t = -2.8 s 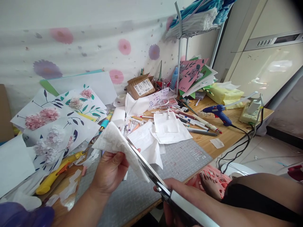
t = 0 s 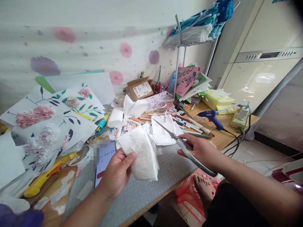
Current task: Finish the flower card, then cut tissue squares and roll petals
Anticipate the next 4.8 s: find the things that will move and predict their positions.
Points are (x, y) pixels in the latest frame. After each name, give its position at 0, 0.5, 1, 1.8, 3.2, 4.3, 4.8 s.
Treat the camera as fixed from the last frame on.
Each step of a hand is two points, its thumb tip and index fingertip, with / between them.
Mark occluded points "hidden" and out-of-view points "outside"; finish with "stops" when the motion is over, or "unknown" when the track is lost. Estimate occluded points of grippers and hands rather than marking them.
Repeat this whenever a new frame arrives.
large gray-handled scissors: (181, 143) (177, 143) (180, 145) (180, 145) (182, 141) (158, 176) (157, 175)
folded white tissue stack: (141, 153) (142, 152) (148, 160) (150, 163) (131, 145) (119, 143) (114, 142)
left hand: (136, 151)/(137, 143) (138, 152)/(138, 144) (142, 157)/(143, 145) (134, 153)/(141, 148) (135, 150)/(133, 146) (123, 147)/(121, 139) (118, 146)/(118, 140)
right hand: (178, 152)/(176, 143) (182, 150)/(180, 142) (146, 161)/(149, 164) (157, 157)/(161, 163) (189, 148)/(184, 136) (161, 223)/(151, 168) (157, 217)/(150, 169)

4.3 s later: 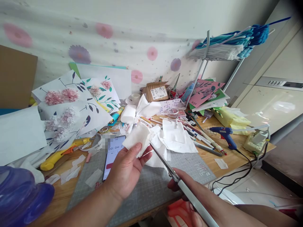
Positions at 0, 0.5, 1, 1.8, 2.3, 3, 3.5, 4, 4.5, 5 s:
large gray-handled scissors: (177, 180) (175, 179) (174, 178) (170, 180) (170, 181) (169, 182) (168, 182) (183, 172) (191, 148) (196, 149)
folded white tissue stack: (138, 139) (133, 136) (145, 143) (145, 145) (145, 151) (146, 157) (144, 159) (135, 148) (131, 142) (152, 167)
left hand: (142, 143)/(140, 135) (136, 141)/(137, 135) (149, 146)/(145, 135) (151, 148)/(148, 133) (146, 143)/(146, 134) (150, 148)/(150, 138) (151, 150)/(151, 140) (135, 140)/(136, 137) (133, 132)/(133, 139) (155, 150)/(155, 174)
right hand: outside/(166, 170) (178, 220)/(164, 171) (175, 220)/(162, 173) (164, 203)/(161, 187) (168, 206)/(164, 187) (162, 203)/(166, 199) (161, 203)/(168, 200) (181, 186)/(179, 178) (193, 152)/(192, 144) (162, 160)/(158, 152)

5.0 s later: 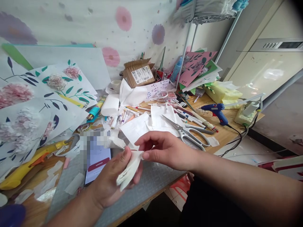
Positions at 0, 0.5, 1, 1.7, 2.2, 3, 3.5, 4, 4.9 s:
folded white tissue stack: (130, 169) (127, 171) (149, 159) (127, 164) (128, 167) (109, 198) (131, 201) (126, 171) (135, 181)
small white tissue scrap: (116, 140) (116, 140) (116, 140) (116, 140) (116, 140) (116, 140) (99, 143) hidden hidden
left hand: (133, 147)/(137, 173) (134, 146)/(139, 171) (136, 161)/(149, 148) (132, 154)/(130, 142) (127, 152)/(135, 141) (125, 189)/(137, 194) (149, 217)/(150, 211) (122, 142)/(132, 141) (147, 166)/(148, 153)
right hand: (140, 159)/(137, 148) (136, 167)/(134, 154) (144, 149)/(150, 152) (130, 173)/(139, 178) (127, 172)/(136, 182) (138, 146)/(137, 146) (112, 147)/(111, 133) (129, 169)/(122, 163) (141, 151)/(148, 146)

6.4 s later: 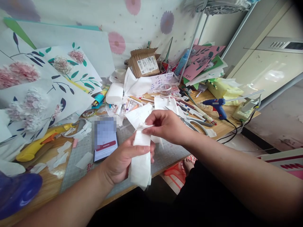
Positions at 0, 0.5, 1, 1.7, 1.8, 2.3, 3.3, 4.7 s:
large gray-handled scissors: (190, 122) (190, 122) (190, 122) (190, 122) (190, 122) (190, 122) (190, 122) (183, 122)
folded white tissue stack: (142, 158) (148, 140) (160, 143) (158, 164) (150, 161) (123, 132) hidden hidden
large creased white tissue sheet: (156, 139) (156, 139) (156, 139) (156, 139) (156, 139) (143, 106) (144, 99) (144, 99)
flat white tissue piece: (139, 116) (139, 116) (139, 116) (139, 116) (139, 116) (135, 107) (128, 105) (128, 105)
left hand: (152, 148)/(151, 139) (155, 158)/(160, 142) (152, 177)/(168, 147) (171, 166)/(168, 151) (158, 145)/(158, 145) (130, 120)/(127, 116) unknown
right hand: (143, 133)/(149, 129) (151, 121)/(156, 120) (162, 122)/(158, 107) (162, 142)/(157, 133) (163, 138)/(156, 121) (146, 108)/(145, 109) (158, 132)/(156, 133) (191, 130)/(187, 122)

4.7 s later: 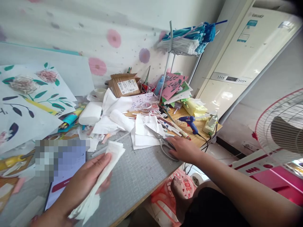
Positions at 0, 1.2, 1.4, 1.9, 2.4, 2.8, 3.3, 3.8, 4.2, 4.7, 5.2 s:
large gray-handled scissors: (162, 141) (147, 148) (143, 148) (138, 151) (137, 158) (134, 158) (128, 166) (133, 160) (134, 161) (136, 161) (136, 156)
folded white tissue stack: hidden (119, 184) (119, 184) (124, 176) (125, 178) (122, 188) (118, 193) (123, 187) (122, 187) (120, 184) (123, 182)
right hand: (170, 148)/(167, 140) (134, 180)/(138, 145) (132, 177)/(138, 146) (130, 178)/(136, 148) (129, 182)/(133, 150) (129, 181)/(130, 153) (126, 187)/(126, 157) (130, 179)/(130, 152) (130, 178)/(131, 150) (129, 179)/(133, 150) (129, 178)/(134, 147)

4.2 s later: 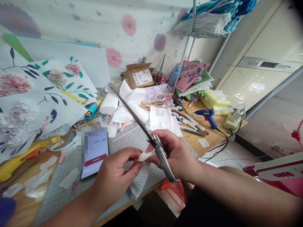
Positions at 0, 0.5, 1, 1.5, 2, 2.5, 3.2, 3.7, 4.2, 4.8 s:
large gray-handled scissors: (158, 146) (160, 146) (160, 142) (154, 142) (160, 128) (155, 129) (165, 130) (161, 134) (177, 166) (168, 172)
folded white tissue stack: (142, 169) (140, 166) (143, 165) (142, 170) (139, 171) (143, 164) (149, 167) (134, 163) (122, 152) (128, 156)
left hand: (142, 160)/(143, 157) (138, 158)/(142, 155) (139, 160)/(145, 158) (146, 160)/(145, 155) (147, 154)/(145, 162) (153, 161)/(150, 167) (154, 177)/(153, 169) (145, 153)/(145, 150) (131, 138)/(125, 149) (138, 144)/(136, 146)
right hand: (149, 162)/(150, 137) (149, 163)/(153, 137) (149, 162)/(153, 134) (143, 163)/(148, 135) (144, 148)/(152, 127) (146, 145)/(150, 128) (154, 149)/(159, 132) (153, 149)/(155, 138) (188, 182)/(171, 175) (171, 203)/(165, 184)

